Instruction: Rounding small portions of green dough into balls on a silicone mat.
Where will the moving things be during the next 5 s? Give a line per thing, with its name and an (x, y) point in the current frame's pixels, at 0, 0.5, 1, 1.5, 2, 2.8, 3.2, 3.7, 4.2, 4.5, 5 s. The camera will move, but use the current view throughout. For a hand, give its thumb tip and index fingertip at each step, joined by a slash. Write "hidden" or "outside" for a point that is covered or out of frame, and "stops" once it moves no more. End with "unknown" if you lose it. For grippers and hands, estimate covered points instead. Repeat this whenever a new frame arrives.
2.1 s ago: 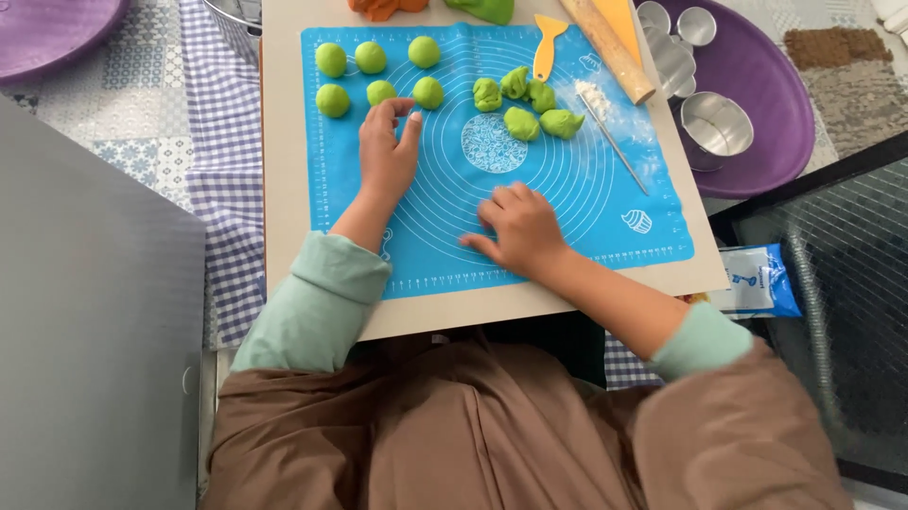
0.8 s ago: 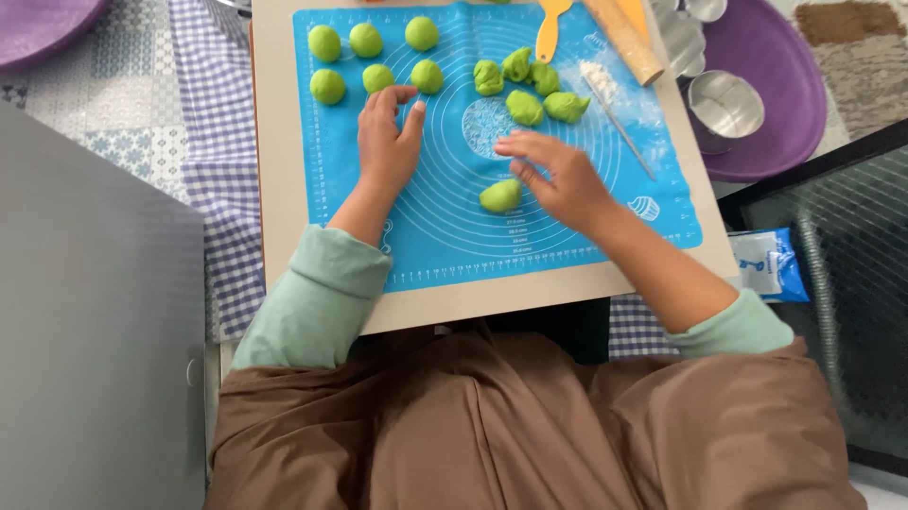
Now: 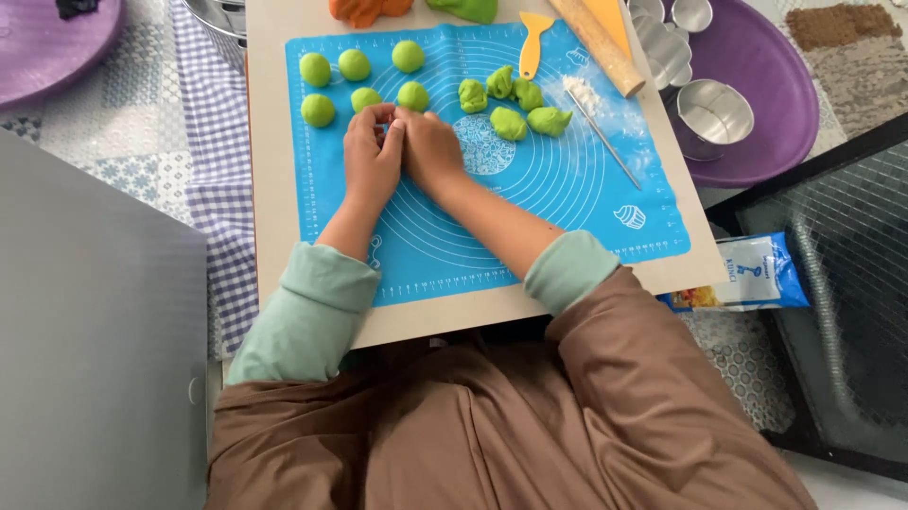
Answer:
green dough ball: hidden hidden hidden hidden hidden hidden hidden hidden (498, 200) (462, 204) (476, 225)
right hand: (393, 128)/(398, 132) (464, 217)/(487, 216) (399, 171)/(411, 169) (467, 201)/(482, 198) (407, 157)/(422, 159) (426, 172)/(445, 156) (456, 266)/(452, 251) (415, 175)/(430, 152) (470, 200)/(482, 173) (427, 217)/(436, 170) (474, 254)/(464, 187)

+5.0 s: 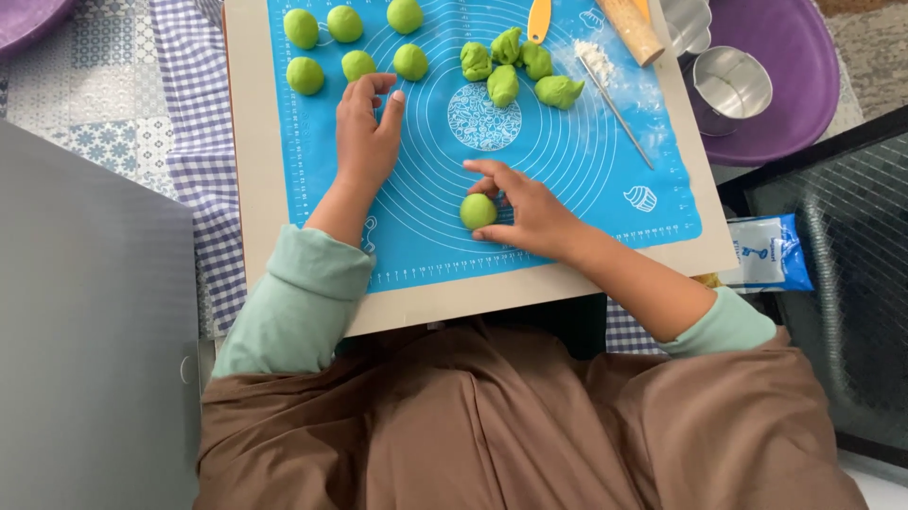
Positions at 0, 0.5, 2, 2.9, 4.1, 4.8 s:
green dough ball: (478, 211) (456, 3) (468, 11) stops
small piece of green dough: (475, 61) (475, 61) (481, 153) (482, 167) (480, 156) (489, 151)
left hand: (399, 93)/(396, 81) (401, 96)/(395, 85) (496, 161)/(499, 147) (502, 185)/(494, 163) (488, 149)/(489, 183) (480, 159)/(504, 146)
right hand: (475, 239)/(465, 166) (449, 27)/outside (481, 176)/(476, 135) (472, 189)/(480, 146) (474, 193)/(469, 127) (478, 160)/(474, 132)

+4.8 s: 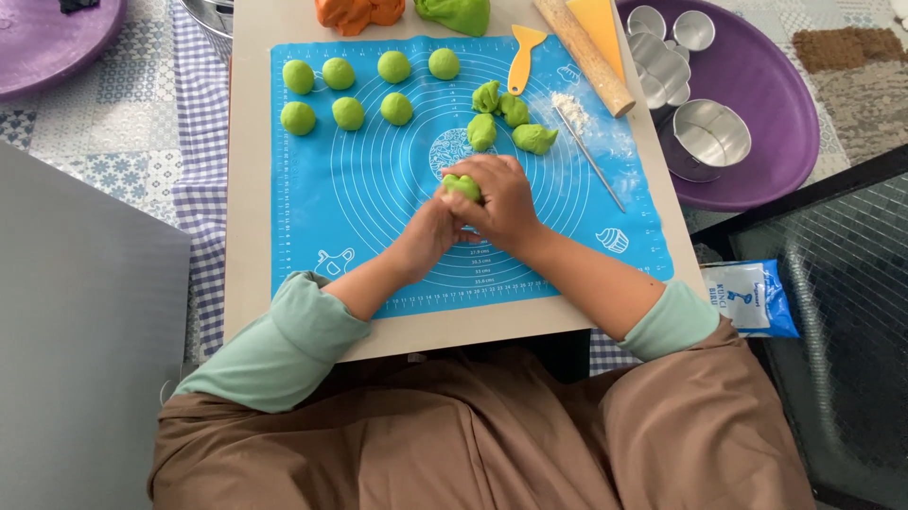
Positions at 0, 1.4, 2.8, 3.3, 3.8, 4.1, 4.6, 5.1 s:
small piece of green dough: (461, 188) (454, 200) (465, 200) (455, 204) (451, 212) (451, 207) (438, 213) (442, 198)
left hand: (452, 196)/(477, 185) (455, 194)/(460, 170) (465, 227)/(464, 172) (441, 184)/(459, 182) (471, 210)/(476, 202) (439, 181)/(465, 196) (423, 199)/(445, 156) (427, 182)/(442, 153)
right hand: (447, 196)/(445, 171) (455, 199)/(437, 147) (461, 200)/(447, 168) (474, 187)/(441, 161) (464, 197)/(464, 136) (477, 192)/(463, 141) (465, 191)/(463, 141) (460, 186)/(461, 139)

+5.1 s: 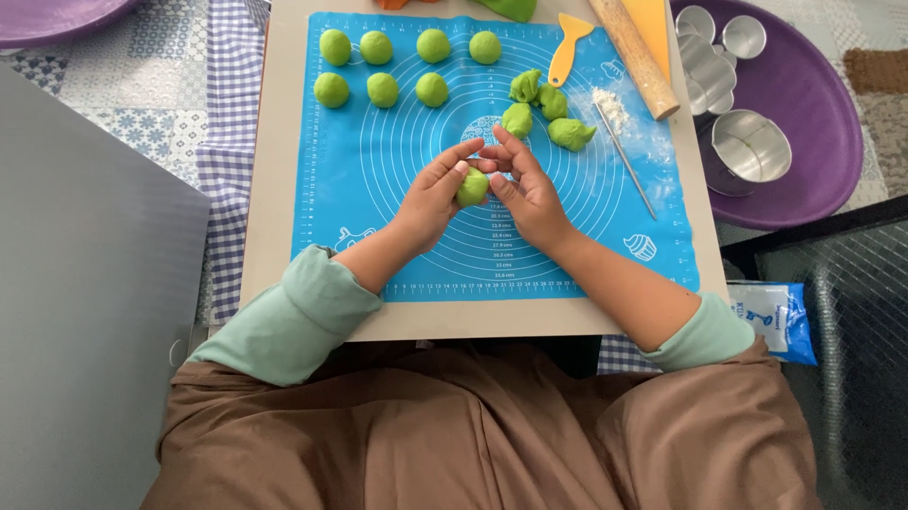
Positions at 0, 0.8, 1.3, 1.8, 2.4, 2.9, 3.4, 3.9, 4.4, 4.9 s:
small piece of green dough: (472, 187) (465, 196) (475, 189) hidden hidden hidden hidden (525, 273) (521, 268) (518, 262)
left hand: (458, 169)/(477, 140) (467, 168)/(488, 158) (432, 149)/(465, 141) (438, 136)/(439, 108) (402, 126)/(416, 105) (398, 124)/(410, 107) (406, 125)/(416, 108) (407, 129)/(416, 111) (412, 129)/(421, 111) (414, 131)/(421, 112)
right hand: (494, 177)/(500, 127) (484, 187)/(482, 145) (464, 203)/(464, 179) (470, 218)/(481, 216) (414, 151)/(430, 151) (449, 246)/(470, 251) (460, 132)/(474, 144) (494, 266)/(502, 258) (463, 156)/(482, 147) (489, 256)/(490, 238)

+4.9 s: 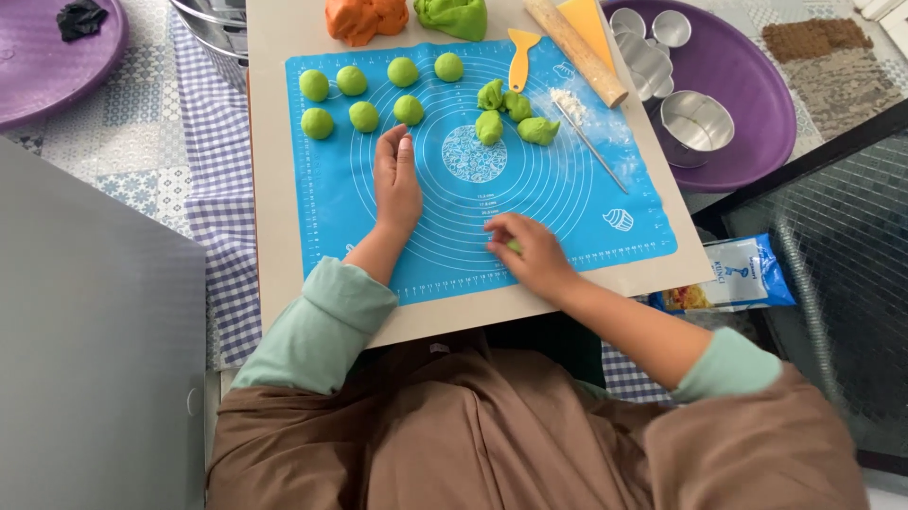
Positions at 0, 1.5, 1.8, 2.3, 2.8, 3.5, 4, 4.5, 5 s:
small piece of green dough: (514, 246) hidden hidden hidden hidden (500, 265) (494, 252) (488, 239) (529, 206)
left hand: (402, 144)/(404, 127) (406, 143)/(407, 128) (409, 143)/(409, 127) (405, 142)/(406, 126) (416, 144)/(409, 126) (415, 147)/(407, 128) (417, 147)/(409, 126) stops
right hand: (487, 246)/(485, 229) (469, 184)/(490, 158) (431, 151)/(446, 147) (500, 243)/(489, 234) (471, 154)/(487, 147) (473, 264)/(474, 261) (494, 162)/(519, 153) (466, 239)/(466, 241) (498, 203)/(503, 190)

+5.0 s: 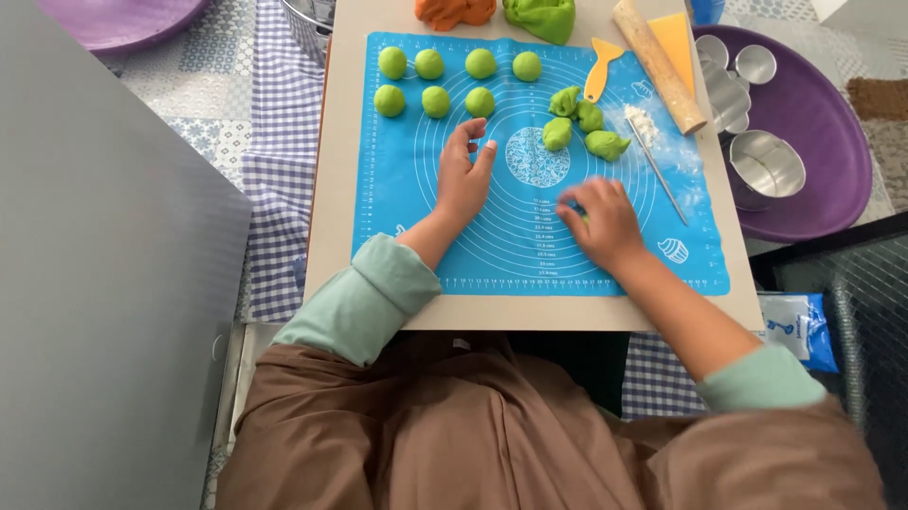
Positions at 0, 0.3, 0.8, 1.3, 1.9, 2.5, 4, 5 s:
small piece of green dough: (586, 220) hidden hidden hidden (523, 272) hidden hidden (518, 184)
left hand: (491, 142)/(486, 120) (483, 139)/(479, 118) (479, 137)/(477, 117) (482, 137)/(481, 117) (479, 137)/(479, 117) (482, 137)/(481, 118) (484, 138)/(484, 118) (543, 185)/(537, 139)
right hand: (555, 211)/(562, 199) (487, 172)/(505, 168) (524, 264)/(520, 265) (518, 175)/(523, 175) (495, 268)/(496, 264) (514, 181)/(525, 181) (480, 204)/(486, 201) (535, 151)/(504, 143)

